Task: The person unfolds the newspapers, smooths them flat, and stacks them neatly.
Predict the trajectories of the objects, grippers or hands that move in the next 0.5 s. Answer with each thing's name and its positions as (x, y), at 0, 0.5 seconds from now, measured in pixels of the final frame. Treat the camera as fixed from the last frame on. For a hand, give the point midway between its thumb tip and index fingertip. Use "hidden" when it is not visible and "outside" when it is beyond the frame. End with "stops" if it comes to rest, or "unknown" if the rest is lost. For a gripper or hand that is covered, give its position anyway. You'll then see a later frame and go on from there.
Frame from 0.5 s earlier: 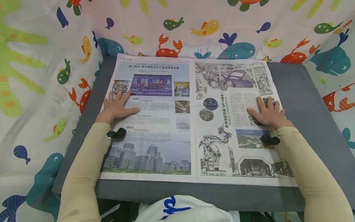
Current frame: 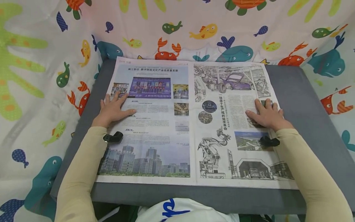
left hand: (134, 101) (158, 113)
right hand: (251, 105) (230, 115)

